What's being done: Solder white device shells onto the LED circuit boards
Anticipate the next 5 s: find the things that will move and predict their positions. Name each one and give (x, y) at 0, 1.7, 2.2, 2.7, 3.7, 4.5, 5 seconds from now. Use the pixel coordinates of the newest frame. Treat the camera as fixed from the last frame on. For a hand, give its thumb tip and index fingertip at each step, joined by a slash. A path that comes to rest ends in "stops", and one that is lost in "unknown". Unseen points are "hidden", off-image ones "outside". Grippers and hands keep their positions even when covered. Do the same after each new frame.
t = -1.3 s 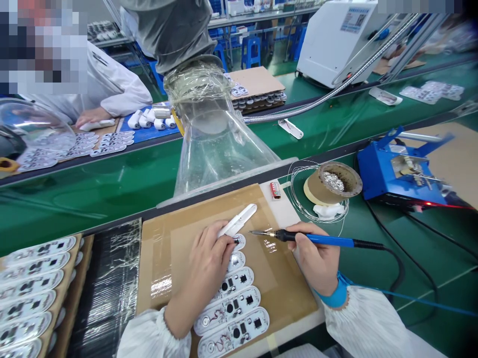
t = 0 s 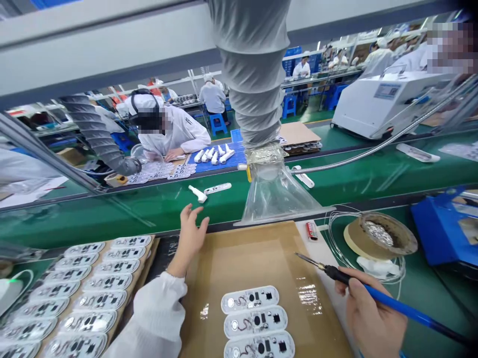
blue soldering iron: (370, 292) (347, 282) (350, 285) (352, 287) (350, 282) (369, 293) (370, 308)
white device shell: (302, 177) hidden hidden (233, 250) hidden (222, 255) (278, 267)
right hand: (349, 277)/(341, 271) (339, 273)/(333, 270) unknown

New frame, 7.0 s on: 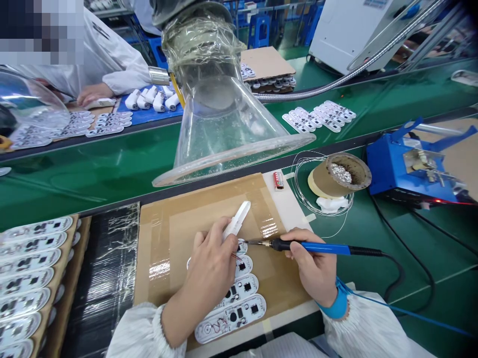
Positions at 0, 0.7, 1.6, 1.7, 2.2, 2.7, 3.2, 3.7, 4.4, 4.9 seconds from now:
blue soldering iron: (310, 247) (306, 246) (320, 245) (320, 247) (311, 246) (308, 248) (315, 247) (312, 249) (314, 249) (316, 248)
right hand: (290, 240)/(282, 242) (287, 241)/(279, 241) (299, 238)/(291, 237) (299, 239)/(291, 238) (288, 242)/(282, 244) (287, 242)/(280, 243) (294, 239)/(286, 240) (291, 242)/(283, 244) (292, 242)/(285, 243) (296, 241)/(289, 241)

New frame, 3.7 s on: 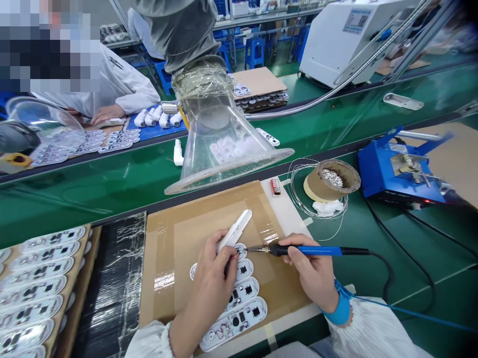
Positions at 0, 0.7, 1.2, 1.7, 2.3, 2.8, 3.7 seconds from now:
blue soldering iron: (308, 251) (310, 250) (312, 249) (313, 254) (312, 258) stops
right hand: (288, 245)/(281, 247) (289, 245)/(282, 245) (293, 244)/(286, 243) (292, 247)/(285, 247) (292, 252)/(285, 254) stops

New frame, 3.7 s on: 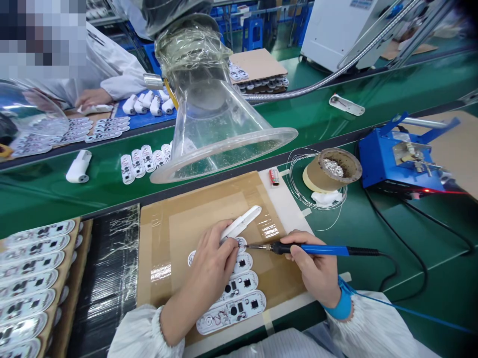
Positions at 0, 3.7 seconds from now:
white device shell: (241, 223) (148, 151)

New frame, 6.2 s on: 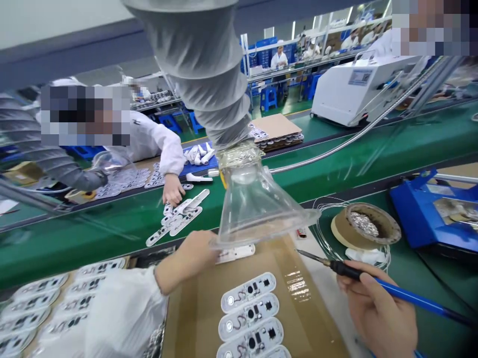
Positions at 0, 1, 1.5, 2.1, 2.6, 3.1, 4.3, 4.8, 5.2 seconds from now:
blue soldering iron: (377, 283) (373, 288) (372, 287) (369, 281) (350, 276) (341, 279) (336, 279) (340, 279) (349, 278)
white device shell: (235, 254) (238, 260) (239, 252) (218, 251) (262, 249) (259, 254) (264, 249) (264, 251) (264, 261)
left hand: (218, 251)/(216, 257) (213, 277)/(222, 275) (224, 269)/(227, 275) (223, 263)/(220, 270) (261, 274)/(266, 282) (262, 274)/(265, 282) (261, 275)/(265, 282) (261, 276)/(266, 279) (257, 284)/(262, 290)
right hand: (359, 272)/(347, 266) (355, 275)/(346, 268) (355, 276)/(343, 270) (353, 271)/(339, 266) (331, 268)/(322, 268) (320, 271)/(312, 272) (315, 273)/(309, 272) (318, 272)/(311, 271) (330, 270)/(322, 270)

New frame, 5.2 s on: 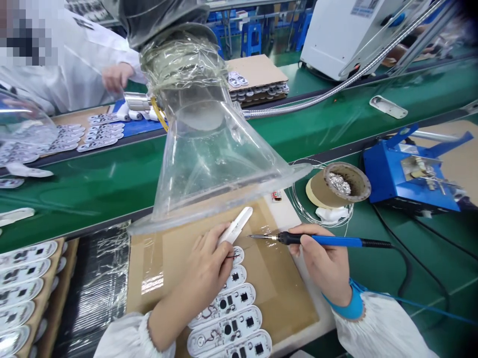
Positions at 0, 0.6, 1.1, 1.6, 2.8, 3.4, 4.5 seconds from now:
blue soldering iron: (317, 240) (324, 241) (317, 251) (307, 255) (308, 252) (305, 255) (310, 252)
right hand: (300, 234)/(292, 233) (305, 234)/(296, 234) (296, 245)/(288, 245) (286, 250)/(279, 251) (287, 247)/(280, 249) (283, 251)/(277, 252) (291, 248)/(283, 250)

